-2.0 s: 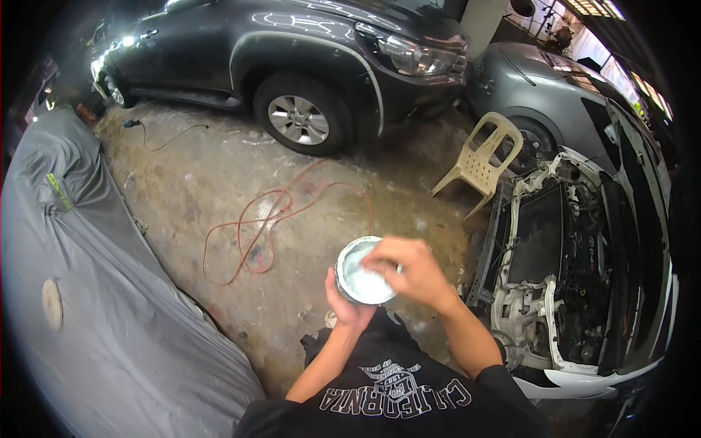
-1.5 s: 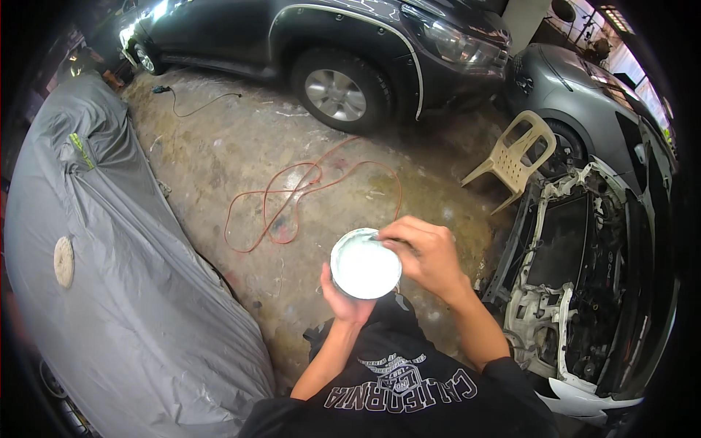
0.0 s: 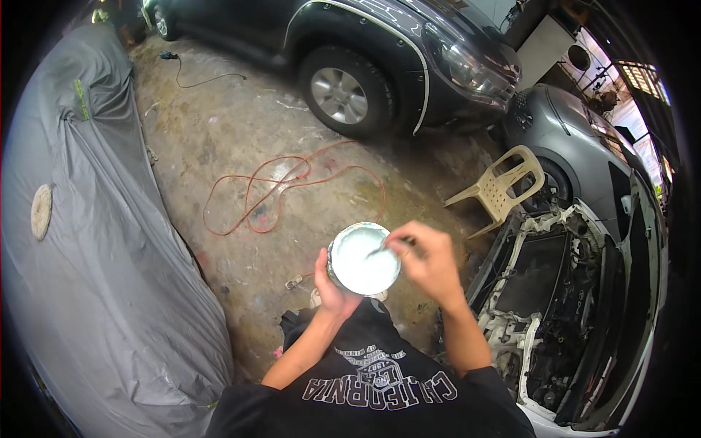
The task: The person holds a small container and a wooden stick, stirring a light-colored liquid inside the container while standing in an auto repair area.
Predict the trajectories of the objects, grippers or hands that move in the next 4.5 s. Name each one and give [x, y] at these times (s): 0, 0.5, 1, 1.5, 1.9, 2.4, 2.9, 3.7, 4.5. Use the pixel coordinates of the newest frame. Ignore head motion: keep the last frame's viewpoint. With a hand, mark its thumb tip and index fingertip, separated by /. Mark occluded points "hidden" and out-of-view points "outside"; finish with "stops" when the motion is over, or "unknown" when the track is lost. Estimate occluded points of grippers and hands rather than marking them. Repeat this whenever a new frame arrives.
thin green stirring stick: [381, 250] [380, 257] [394, 246] [399, 248] [388, 269] [398, 239] [379, 278] [381, 268] [382, 245]
right hand: [395, 247]/[396, 243] [399, 241]/[399, 238] [397, 245]/[398, 242] [403, 251]/[404, 246] [401, 254]/[399, 250] [393, 253]/[392, 250] [400, 255]/[398, 252] [400, 264]/[395, 259] [390, 260]/[387, 254]

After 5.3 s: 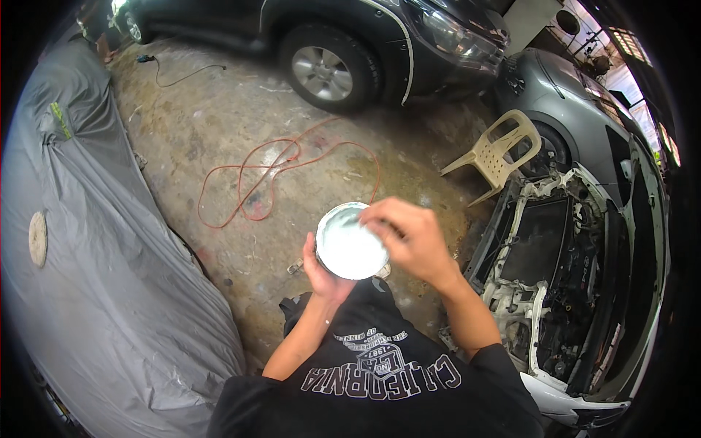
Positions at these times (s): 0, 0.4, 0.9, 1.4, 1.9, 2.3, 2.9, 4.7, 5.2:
open tin of pale mint compound: [353, 241] [353, 244] [369, 241] [374, 243] [371, 244] [371, 246] [370, 244] [376, 241] [376, 243]
thin green stirring stick: [356, 221] [384, 249] [388, 227] [382, 264] [391, 220] [382, 229] [395, 209] [384, 247] [386, 241]
left hand: [306, 234]/[341, 212] [307, 236]/[342, 215] [323, 233]/[358, 214] [326, 235]/[362, 213] [322, 236]/[360, 215] [323, 238]/[361, 217] [322, 236]/[361, 214] [335, 240]/[354, 209] [332, 240]/[355, 208]
right hand: [374, 225]/[375, 219] [387, 240]/[388, 233] [392, 229]/[395, 223] [393, 242]/[395, 237] [402, 226]/[401, 221] [397, 232]/[393, 225] [402, 214]/[396, 206] [403, 292]/[399, 285] [406, 281]/[401, 270]

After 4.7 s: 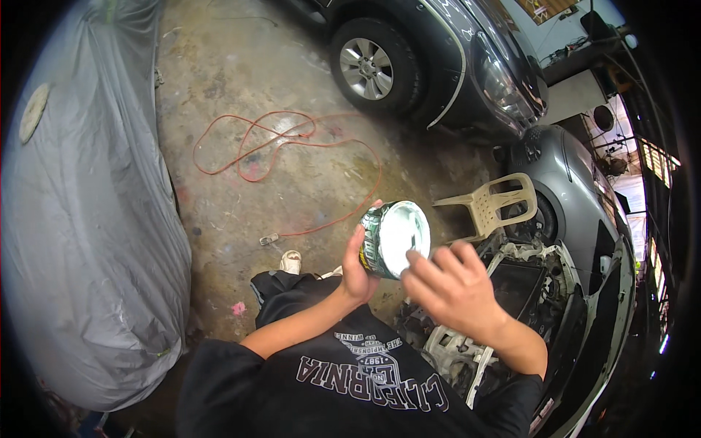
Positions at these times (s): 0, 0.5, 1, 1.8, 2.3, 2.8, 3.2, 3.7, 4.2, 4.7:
open tin of pale mint compound: [394, 239] [395, 240] [395, 242] [395, 246] [379, 234] [385, 237] [363, 215] [361, 232] [376, 233] [369, 218]
thin green stirring stick: [413, 245] [415, 240] [418, 248] [418, 274] [421, 255] [422, 236] [384, 201] [394, 212] [429, 236] [411, 230]
right hand: [415, 293]/[416, 285] [420, 283]/[420, 271] [425, 288]/[424, 276] [410, 311]/[411, 299] [409, 286]/[417, 275] [439, 261]/[437, 254] [413, 218]/[410, 212] [425, 213]/[415, 211] [445, 248]/[445, 247] [437, 256]/[437, 252]

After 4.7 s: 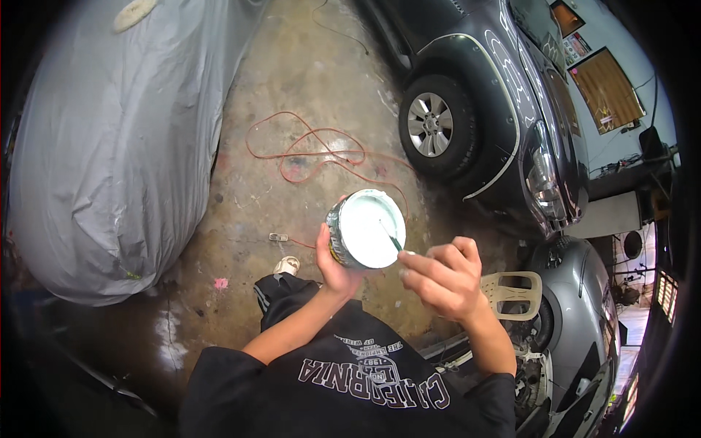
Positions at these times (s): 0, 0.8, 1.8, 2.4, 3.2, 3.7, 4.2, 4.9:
open tin of pale mint compound: [367, 230] [364, 234] [356, 235] [352, 225] [364, 223] [359, 219] [358, 223] [366, 241]
thin green stirring stick: [396, 244] [356, 231] [386, 232] [377, 229] [373, 222] [377, 217] [380, 221] [394, 243]
left hand: [317, 224]/[349, 201] [315, 207]/[361, 201] [313, 206]/[358, 203] [309, 203]/[353, 198] [315, 198]/[363, 195] [313, 194]/[358, 188] [313, 196]/[357, 190] [328, 208]/[369, 210]
right hand: [411, 280]/[412, 272] [378, 263]/[375, 255] [390, 256]/[395, 253] [368, 257]/[372, 252] [375, 257]/[380, 250] [378, 250]/[381, 249] [383, 245]/[384, 244] [409, 263]/[411, 266]

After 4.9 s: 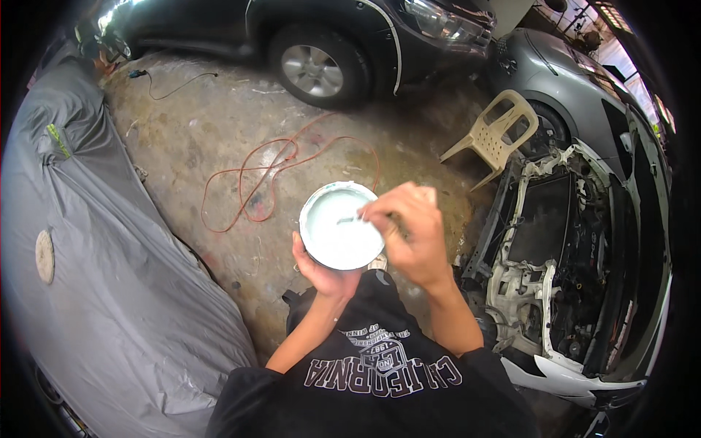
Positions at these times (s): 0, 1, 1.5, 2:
thin green stirring stick: [353, 219] [362, 236] [352, 243] [340, 238]
right hand: [380, 221]/[383, 222] [367, 227]/[369, 226] [370, 224]/[370, 224] [366, 219]/[367, 218]

